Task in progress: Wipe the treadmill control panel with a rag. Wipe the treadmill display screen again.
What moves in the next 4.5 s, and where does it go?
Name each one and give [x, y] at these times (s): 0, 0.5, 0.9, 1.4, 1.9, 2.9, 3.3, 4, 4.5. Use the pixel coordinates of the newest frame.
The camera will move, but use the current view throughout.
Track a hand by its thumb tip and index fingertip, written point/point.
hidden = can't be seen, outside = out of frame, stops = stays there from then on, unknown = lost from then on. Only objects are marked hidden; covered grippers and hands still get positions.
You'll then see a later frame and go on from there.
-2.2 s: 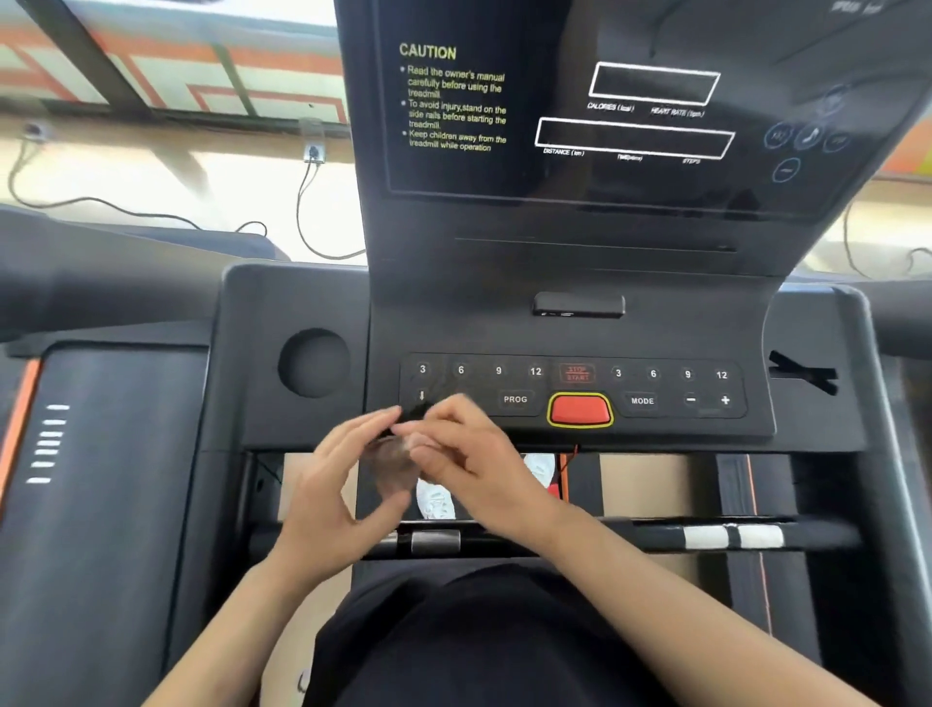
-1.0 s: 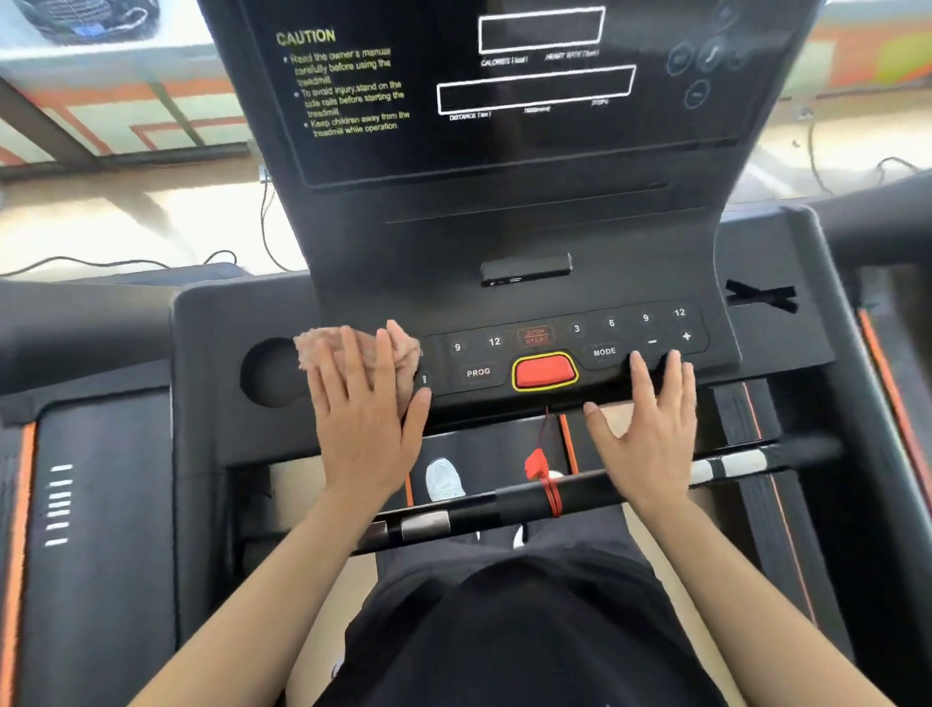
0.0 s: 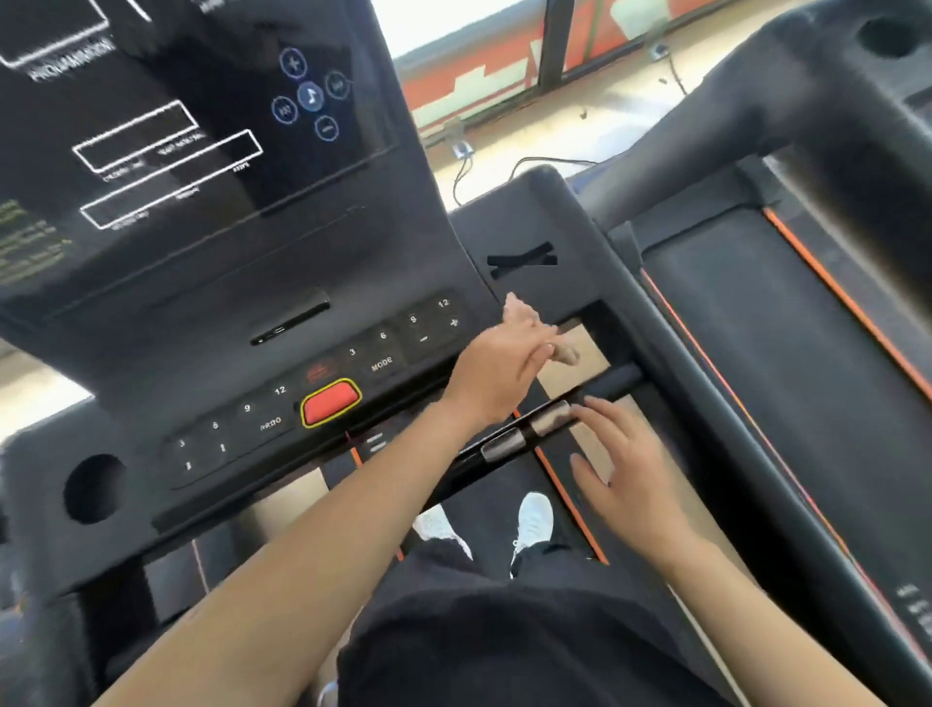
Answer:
pink rag: [532, 329] [687, 552] outside outside outside outside outside outside outside
left hand: [547, 344]/[553, 343] [688, 507]/[719, 559] outside outside outside outside outside outside outside
right hand: [579, 459]/[576, 414] [691, 558]/[708, 543] outside outside outside outside outside outside outside

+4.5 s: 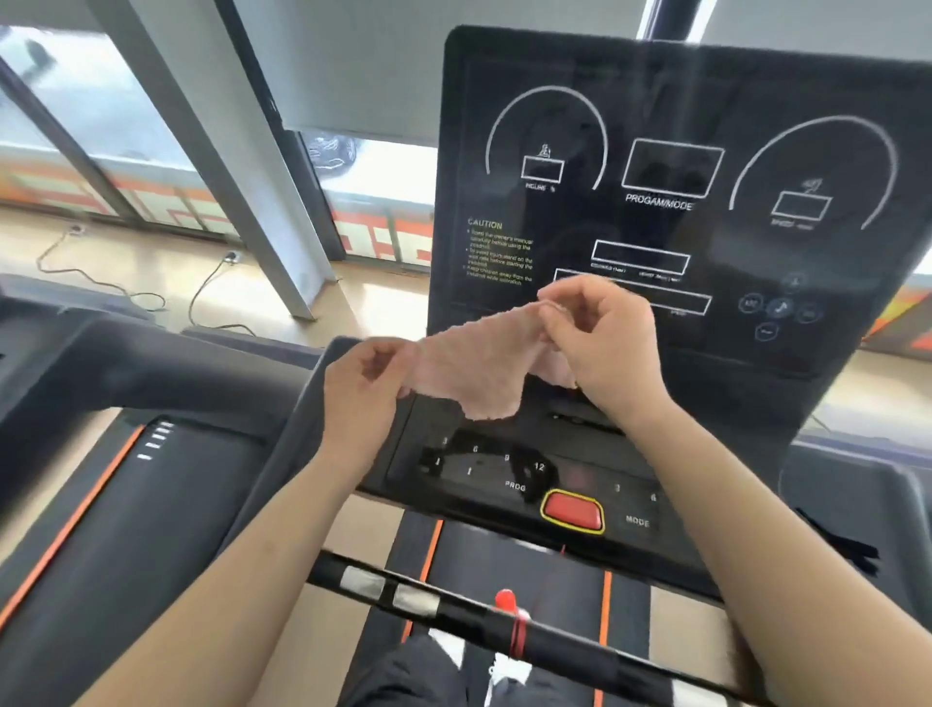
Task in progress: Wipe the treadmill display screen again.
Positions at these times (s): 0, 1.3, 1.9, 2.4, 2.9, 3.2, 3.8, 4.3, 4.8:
pink rag: [485, 360] [495, 196] [554, 143] [555, 281] [685, 140] [678, 199] [686, 249] [785, 204] [770, 315]
left hand: [407, 348]/[413, 348] [435, 345]/[426, 324] [447, 341]/[428, 319] [474, 354]/[426, 324] [521, 394]/[509, 349] [514, 388]/[510, 349] [514, 380]/[509, 348] [523, 391]/[518, 354] [600, 402]/[609, 369]
right hand: [548, 311]/[540, 302] [450, 243]/[435, 173] [493, 177]/[516, 90] [512, 325]/[515, 257] [614, 154]/[666, 66] [615, 206]/[676, 136] [626, 252]/[682, 190] [733, 178]/[828, 144] [741, 288]/[826, 285]

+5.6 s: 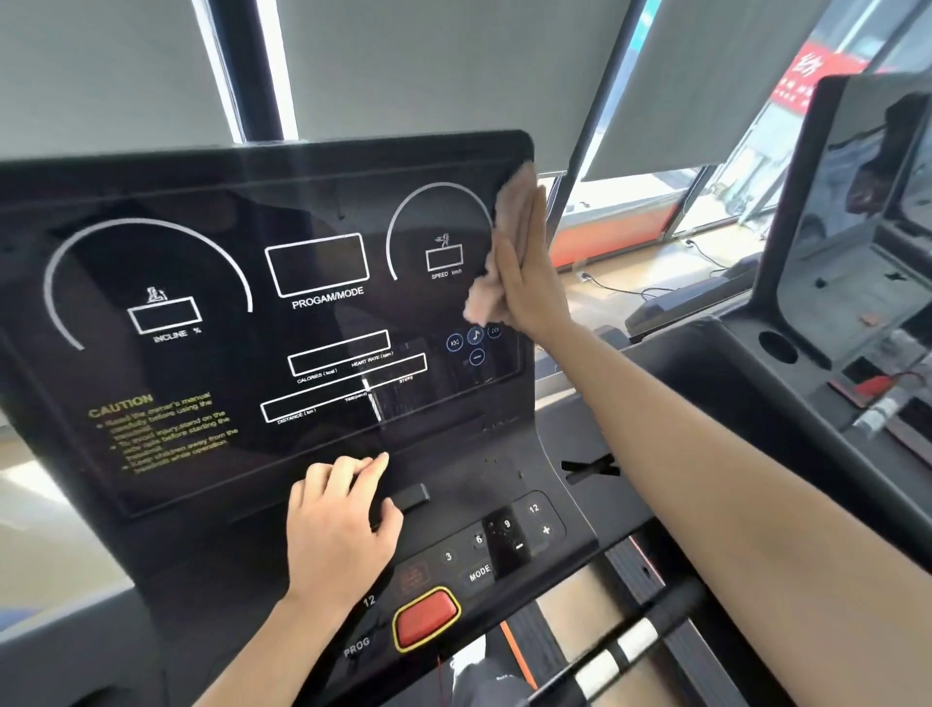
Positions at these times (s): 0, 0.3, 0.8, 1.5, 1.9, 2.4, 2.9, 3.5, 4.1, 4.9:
pink rag: [508, 248] [518, 382] [518, 418] [438, 433] [427, 467] [413, 486] [310, 540] [206, 609] [299, 564] [513, 474]
left hand: [380, 498]/[377, 460] [380, 501]/[378, 459] [378, 509]/[375, 459] [357, 539]/[357, 486] [389, 505]/[407, 458] [430, 518]/[442, 474] [339, 565]/[330, 518] [205, 623]/[193, 598] [369, 580]/[311, 533] [550, 536]/[544, 465]
right hand: [498, 235]/[536, 189] [510, 378]/[538, 322] [482, 449]/[508, 394] [411, 504]/[407, 446] [434, 513]/[412, 509] [459, 504]/[461, 451] [439, 516]/[454, 455] [425, 546]/[417, 493] [466, 570]/[460, 531] [588, 573]/[579, 550]

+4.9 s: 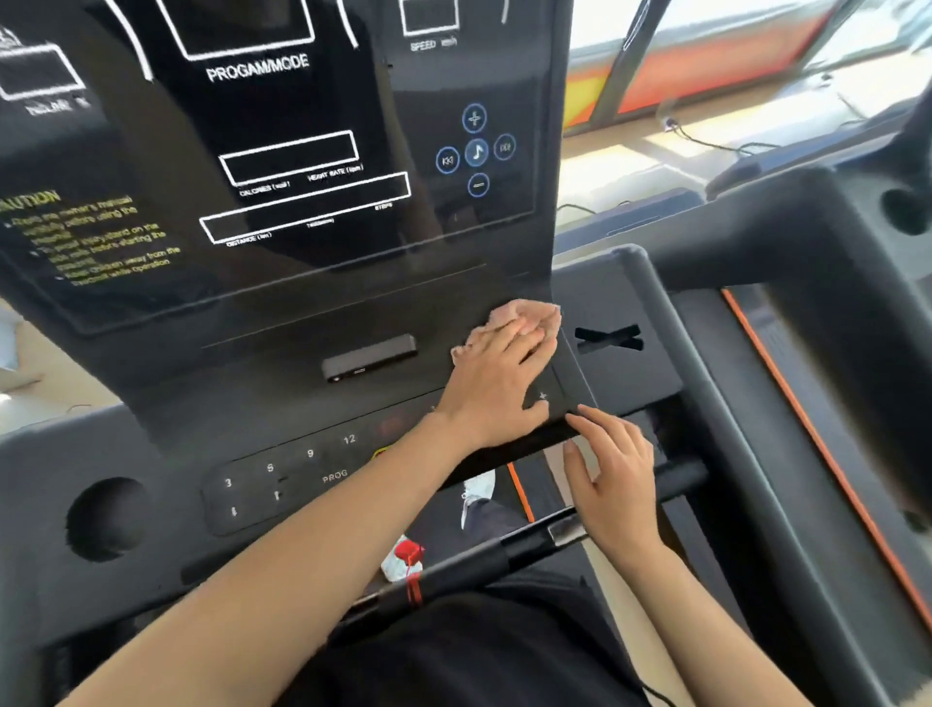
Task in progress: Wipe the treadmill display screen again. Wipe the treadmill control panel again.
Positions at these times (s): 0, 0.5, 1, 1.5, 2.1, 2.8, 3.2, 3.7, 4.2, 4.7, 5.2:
pink rag: [513, 334] [540, 361] [566, 359] [551, 377] [511, 405] [348, 439] [220, 493] [279, 627] [349, 527] [575, 498] outside
left hand: [543, 402]/[550, 328] [497, 413]/[514, 378] [478, 456]/[444, 376] [478, 457]/[443, 377] [302, 532]/[236, 465] [265, 562]/[174, 504] [166, 607]/[124, 538] [259, 640]/[264, 575] [326, 508]/[325, 482] [580, 494]/[581, 498] outside
right hand: [576, 442]/[572, 419] [566, 421]/[570, 391] [580, 377]/[587, 380] [526, 401]/[540, 346] [467, 463]/[475, 404] [314, 518]/[316, 441] [249, 565]/[180, 528] [298, 617]/[283, 595] [433, 554]/[434, 547] [670, 673]/[681, 676] outside

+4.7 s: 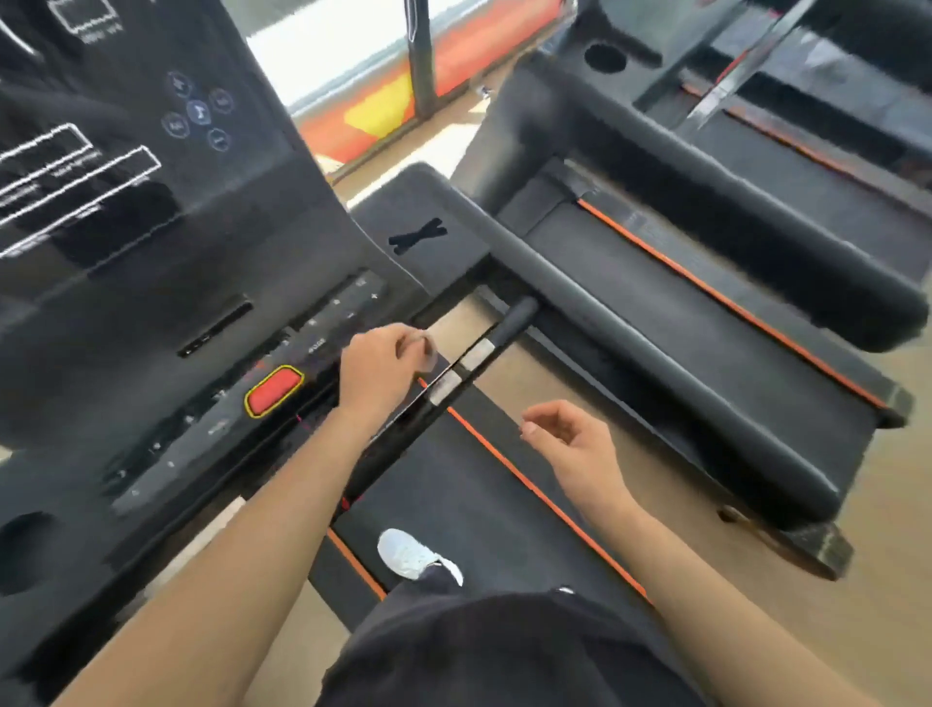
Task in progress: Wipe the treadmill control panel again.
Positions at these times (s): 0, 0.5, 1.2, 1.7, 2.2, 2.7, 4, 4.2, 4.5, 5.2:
pink rag: [415, 350] [805, 522] outside outside outside outside outside outside outside outside
left hand: [414, 343]/[422, 349] [839, 500]/[828, 506] outside outside outside outside [723, 8]/outside outside outside outside
right hand: [523, 431]/[522, 423] [798, 520]/[797, 507] outside outside outside outside outside outside outside outside

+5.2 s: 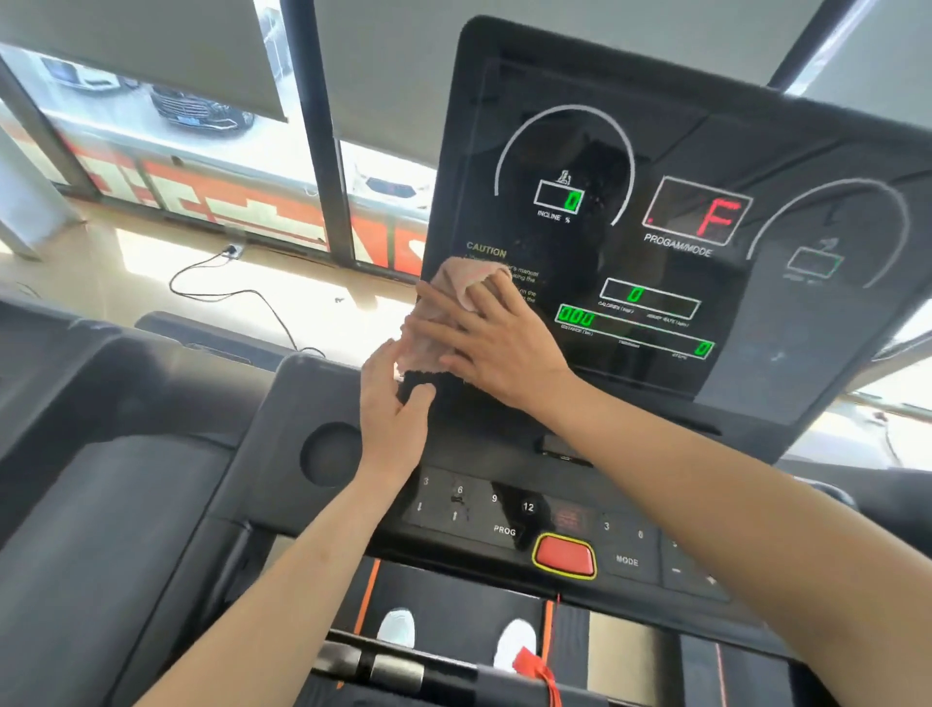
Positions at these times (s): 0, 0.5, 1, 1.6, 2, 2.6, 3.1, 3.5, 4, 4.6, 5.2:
pink rag: [454, 313] [575, 101] [529, 324] [636, 216] [703, 187] [621, 361] [829, 179] [730, 383] [914, 234] [769, 446] [723, 453]
left hand: [428, 384]/[410, 341] [444, 372]/[425, 319] [455, 378]/[415, 323] [505, 378]/[415, 328] [501, 382]/[425, 333] [542, 436]/[540, 391] [570, 434]/[565, 397] [589, 447]/[592, 408] [586, 451]/[596, 410] [580, 459]/[597, 409] [484, 463]/[470, 411]
right hand: [439, 357]/[411, 306] [533, 127]/[534, 39] [511, 356]/[500, 304] [594, 235]/[613, 165] [659, 202]/[692, 130] [589, 386]/[599, 333] [786, 167]/[866, 107] [694, 370]/[760, 349] [870, 216]/outside [766, 444]/[798, 407] [703, 438]/[711, 414]

